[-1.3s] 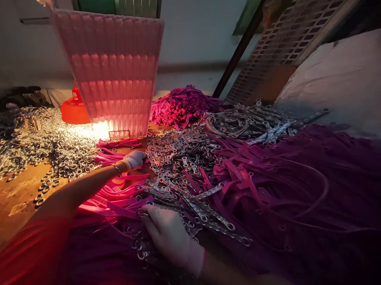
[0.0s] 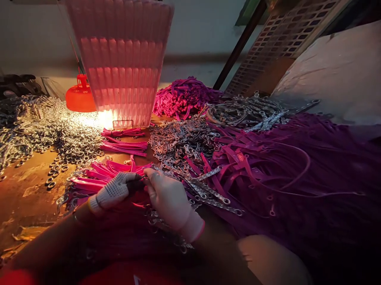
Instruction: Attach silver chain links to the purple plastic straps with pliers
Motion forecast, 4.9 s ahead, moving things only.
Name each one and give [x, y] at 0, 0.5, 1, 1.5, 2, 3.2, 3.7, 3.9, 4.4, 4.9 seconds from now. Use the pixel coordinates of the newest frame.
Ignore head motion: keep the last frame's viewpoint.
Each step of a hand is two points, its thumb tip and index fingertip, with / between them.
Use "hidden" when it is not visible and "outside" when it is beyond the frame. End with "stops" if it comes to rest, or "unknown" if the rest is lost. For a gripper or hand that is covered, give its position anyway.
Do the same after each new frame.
silver chain link: [146, 179] [162, 184] [175, 187] [170, 191] hidden hidden hidden hidden hidden hidden
purple plastic strap: [139, 175] [140, 189] [128, 183] [141, 188] hidden hidden hidden hidden hidden hidden
silver chain link: hidden hidden [164, 170] [165, 170] [154, 182] [152, 193] [165, 173] [164, 169] [154, 172] [145, 179]
purple plastic strap: hidden hidden hidden hidden hidden hidden [131, 149] [131, 153] [129, 162] [138, 173]
left hand: [143, 187]/[140, 193] [141, 195]/[141, 201] [113, 172]/[117, 172] [144, 174]/[148, 178] [150, 192]/[149, 183] [146, 194]/[144, 197] [149, 148]/[148, 151] unknown
right hand: [148, 183]/[144, 174] [148, 197]/[150, 195] [172, 176]/[173, 175] [171, 165]/[168, 165] [153, 187]/[148, 176] [150, 196]/[152, 200] [172, 165]/[172, 174] [172, 164]/[171, 173] [154, 173]/[148, 171] [146, 180]/[141, 176]

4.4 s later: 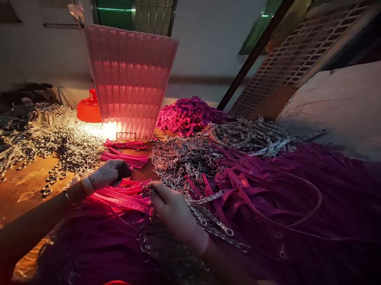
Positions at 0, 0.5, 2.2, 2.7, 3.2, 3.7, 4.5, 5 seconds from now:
silver chain link: [151, 190] [142, 197] [165, 204] hidden hidden hidden hidden hidden
purple plastic strap: [128, 175] [136, 188] [127, 201] hidden hidden hidden hidden hidden
silver chain link: hidden hidden hidden [200, 208] [137, 195] [140, 200] [141, 205] [157, 195]
left hand: [132, 173]/[131, 175] [133, 193]/[131, 201] unknown
right hand: [150, 192]/[145, 189] [142, 199]/[137, 193] [195, 200]/[192, 201] [200, 202]/[199, 205] [141, 203]/[134, 191] [140, 203]/[135, 189] [142, 211]/[149, 223] [158, 189]/[160, 201]

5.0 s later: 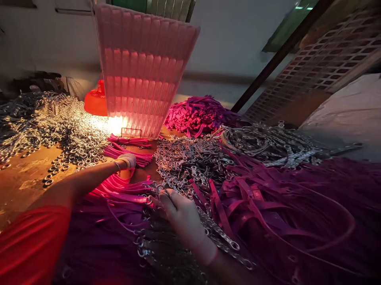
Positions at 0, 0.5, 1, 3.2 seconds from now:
silver chain link: [160, 197] [170, 193] [158, 204] [171, 246]
purple plastic strap: hidden hidden [144, 189] [162, 247]
right hand: [161, 192]/[162, 204] [174, 182]/[174, 194] [166, 195]/[154, 201] [172, 257]/[168, 232]

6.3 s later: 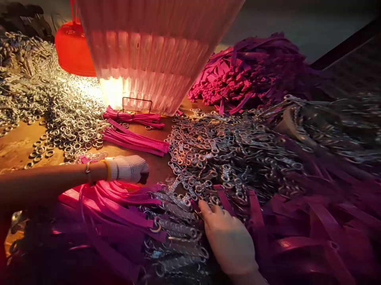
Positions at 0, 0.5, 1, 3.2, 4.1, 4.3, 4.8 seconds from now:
silver chain link: hidden [169, 192] [167, 201] [174, 199] [137, 215] [135, 214] [154, 210]
purple plastic strap: hidden hidden hidden [145, 148] [117, 231] [112, 229] [111, 238]
left hand: [138, 179]/[142, 183] [129, 195]/[135, 196] [133, 168]/[131, 169] [163, 165]/[158, 165] [117, 245]/[124, 249] [116, 248]/[121, 247] [92, 245]/[102, 249]
right hand: [209, 213]/[200, 203] [167, 187]/[162, 184] [169, 202]/[164, 200] [190, 220]/[178, 203] [134, 242]/[128, 224] [123, 245]/[126, 224] [120, 244]/[132, 237]

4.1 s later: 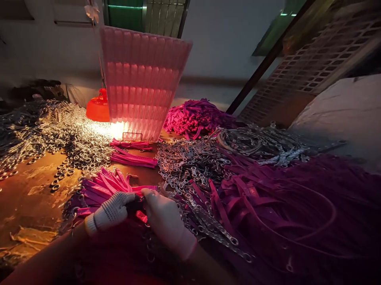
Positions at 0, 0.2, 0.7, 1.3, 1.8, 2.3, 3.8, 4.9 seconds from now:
silver chain link: [145, 202] [143, 202] [156, 201] [171, 200] hidden hidden hidden hidden
purple plastic strap: [136, 195] [134, 193] [133, 201] [148, 192] hidden hidden hidden hidden
silver chain link: hidden hidden hidden [198, 204] [190, 200] [168, 208] [164, 200] [149, 207]
handful of metal rings: hidden hidden hidden [134, 192] [138, 205] hidden hidden hidden
left hand: [136, 206]/[140, 210] [137, 204]/[139, 209] [123, 204]/[129, 207] [140, 176]/[144, 178] [144, 190]/[153, 190] [150, 204]/[153, 203] unknown
right hand: [146, 201]/[141, 194] [140, 205]/[140, 196] [137, 209]/[144, 207] [192, 186]/[194, 188] [191, 197]/[189, 198] [174, 197]/[169, 189] [166, 199]/[160, 192] [146, 207]/[147, 205]

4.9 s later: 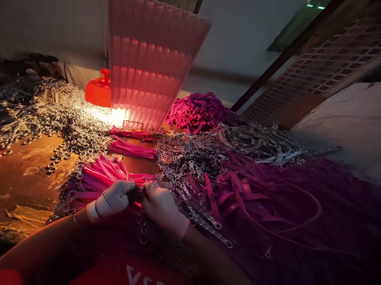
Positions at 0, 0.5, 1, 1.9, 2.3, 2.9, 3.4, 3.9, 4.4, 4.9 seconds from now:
silver chain link: [145, 194] [142, 193] [166, 193] hidden hidden hidden hidden hidden hidden hidden
purple plastic strap: [137, 190] [124, 183] [129, 185] hidden hidden hidden hidden hidden hidden hidden
silver chain link: hidden hidden [191, 201] [144, 191] [153, 184] [170, 186] [157, 172] [147, 189] [155, 197] [165, 206]
purple plastic strap: hidden hidden hidden hidden hidden [137, 148] [143, 156] [139, 186] [136, 194] [135, 196]
left hand: [137, 193]/[137, 199] [122, 187]/[122, 189] unknown
right hand: [143, 193]/[143, 192] [135, 192]/[142, 192] [189, 200]/[185, 198] [148, 191]/[141, 188] [155, 187]/[148, 183] [180, 188]/[177, 180] [158, 171]/[152, 164] [149, 190]/[143, 184] [143, 203]/[145, 202] [160, 212]/[158, 203]

